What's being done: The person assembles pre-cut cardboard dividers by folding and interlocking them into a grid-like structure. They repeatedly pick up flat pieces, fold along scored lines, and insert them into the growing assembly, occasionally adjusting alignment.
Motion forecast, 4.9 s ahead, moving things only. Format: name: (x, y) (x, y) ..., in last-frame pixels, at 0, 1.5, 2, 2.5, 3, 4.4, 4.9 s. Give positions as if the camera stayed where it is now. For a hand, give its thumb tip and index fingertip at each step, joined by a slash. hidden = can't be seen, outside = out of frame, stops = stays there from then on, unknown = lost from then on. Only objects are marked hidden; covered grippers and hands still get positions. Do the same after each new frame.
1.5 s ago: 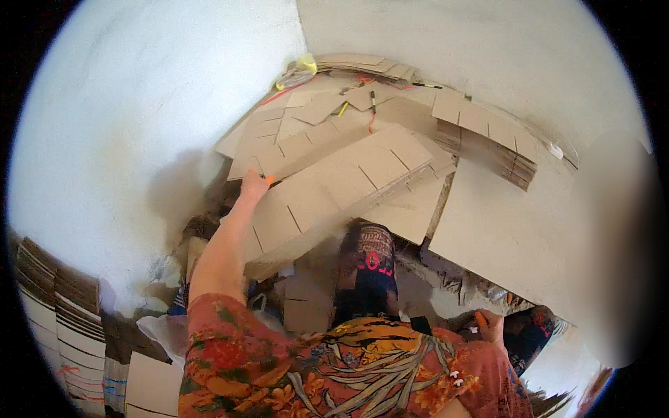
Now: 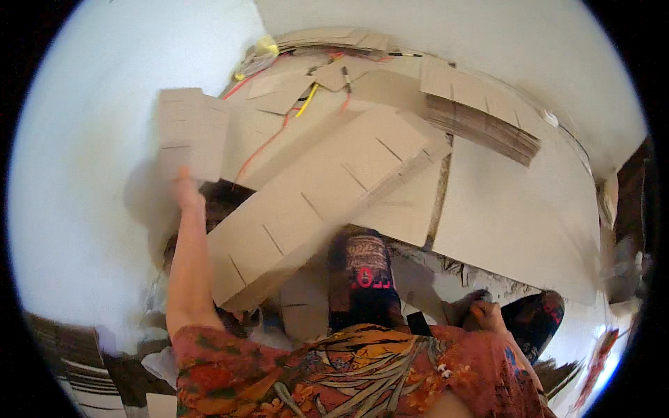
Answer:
short slotted cardboard strip: (193, 136) (368, 148) (371, 135) (512, 235) (525, 260) (546, 254) (542, 247)
short slotted cardboard strip: hidden hidden hidden hidden hidden (573, 115) (610, 194)
left hand: (184, 169)/(180, 170) (308, 211)/(325, 189) (361, 182)/(346, 160) (408, 235)/(422, 221) (381, 203)/(369, 166) (461, 52)/(451, 40) (364, 197)/(352, 166)
right hand: (473, 308)/(472, 307) (491, 315)/(491, 310) (500, 318)/(500, 312) (519, 306)/(554, 282) (557, 315)/(558, 310) (550, 315)/(551, 310) (547, 315)/(550, 307)

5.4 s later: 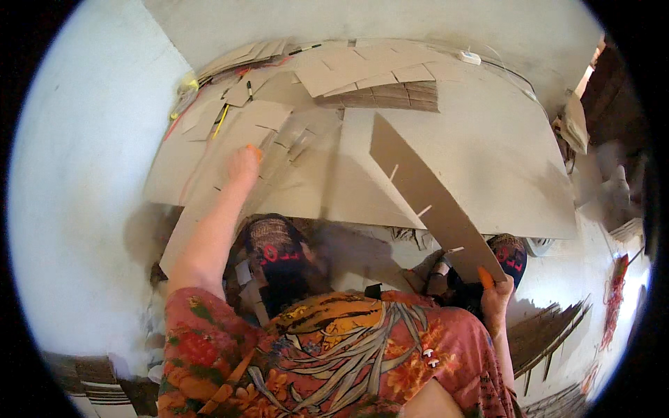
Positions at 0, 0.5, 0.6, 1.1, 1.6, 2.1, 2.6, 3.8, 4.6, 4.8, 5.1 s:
short slotted cardboard strip: (431, 199) (402, 142) (406, 135) (421, 167) (382, 173) (379, 155) (423, 180) (415, 153) (466, 161) (485, 144) (493, 140)
long slotted cardboard strip: (217, 183) (327, 271) (370, 277) (392, 262) (359, 261) (353, 279) (382, 271) (376, 273) (398, 257) (407, 233) (411, 228)
long slotted cardboard strip: hidden (230, 177) (230, 177) (230, 177) (230, 177) (238, 198) (361, 241) (369, 245) (393, 217) (409, 195) (419, 190)
long slotted cardboard strip: hidden hidden hidden hidden hidden hidden (250, 165) (303, 222) (385, 177) (411, 171) (422, 163)
left hand: (257, 156)/(249, 153) (349, 188)/(351, 176) (374, 203)/(378, 194) (406, 222)/(413, 211) (254, 152)/(239, 139) (276, 145)/(269, 145) (406, 186)/(404, 186) (351, 150)/(343, 152) (383, 112)/(375, 101) (354, 89)/(346, 72) (338, 77)/(337, 72)
right hand: (480, 270)/(480, 262) (466, 228)/(464, 221) (468, 222)/(466, 215) (465, 227)/(464, 223) (420, 188)/(428, 163) (448, 206)/(440, 182) (461, 213)/(449, 189) (470, 216)/(465, 178) (492, 178)/(483, 151) (507, 157)/(500, 134) (513, 145)/(512, 128)

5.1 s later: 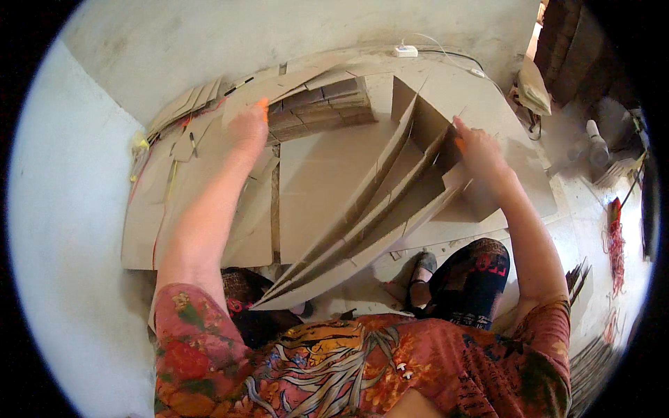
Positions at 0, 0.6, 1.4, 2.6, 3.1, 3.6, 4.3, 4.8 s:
short slotted cardboard strip: (439, 141) (459, 156) stops
short slotted cardboard strip: (287, 89) (342, 168) (399, 133) (426, 163) (424, 163) (422, 168) (419, 170) (414, 169)
short slotted cardboard strip: hidden (318, 146) (240, 144) (236, 163) (243, 168) stops
long slotted cardboard strip: (371, 254) (357, 263) stops
long slotted cardboard strip: (366, 219) (337, 240) stops
long slotted cardboard strip: (350, 204) (318, 241) (318, 241) (318, 241) (318, 241) (318, 210) (312, 205) (300, 224)
left hand: (263, 116)/(262, 110) (241, 194)/(242, 180) (195, 198)/(197, 192) (249, 240)/(247, 233) (371, 239)/(375, 211) (385, 198)/(377, 170) (361, 154)/(348, 135) (337, 158)/(344, 130)
right hand: (464, 139)/(459, 120) (438, 114)/(402, 130) (507, 151)/(501, 137) (517, 202)/(513, 197) (493, 214)/(493, 207) (478, 227)/(487, 196) (484, 234)/(477, 198) (487, 228)/(472, 192)

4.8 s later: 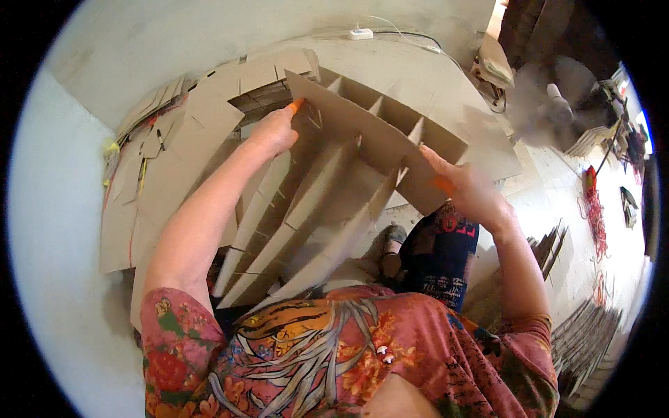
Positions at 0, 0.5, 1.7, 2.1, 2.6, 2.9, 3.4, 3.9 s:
short slotted cardboard strip: (394, 113) (386, 96) (394, 101) (394, 101) (402, 99) (410, 90) (419, 82) hidden
short slotted cardboard strip: (366, 136) (371, 128) (365, 121) (365, 121) (374, 126) (385, 112) (391, 96) hidden
short slotted cardboard strip: (199, 141) (189, 146) (333, 143) (329, 147) (336, 154) (353, 138) (358, 115) hidden
short slotted cardboard strip: hidden hidden (247, 80) (247, 80) (247, 80) (247, 80) (223, 90) (330, 94)
long slotted cardboard strip: (345, 240) (343, 226) (325, 230) (325, 230) (351, 231) (364, 211) (352, 186) (317, 200)
long slotted cardboard strip: (298, 214) (297, 199) (269, 206) (269, 206) (299, 195) (312, 175) (296, 150) hidden
long slotted cardboard strip: (261, 199) (255, 180) (236, 188) (236, 188) (258, 177) (273, 153) (270, 128) (231, 146)
left hand: (293, 133)/(298, 108) (216, 146)/(202, 130) (269, 99)/(275, 87) (261, 106)/(257, 94) (281, 136)/(272, 138) (282, 88)/(270, 69) (249, 81)/(248, 79) (312, 135)/(324, 111)
right hand: (445, 184)/(423, 149) (437, 159)/(424, 131) (429, 170)/(425, 161) (411, 194)/(421, 150) (419, 195)/(393, 162) (429, 176)/(408, 147) (420, 154)/(409, 126) (399, 115)/(392, 104)

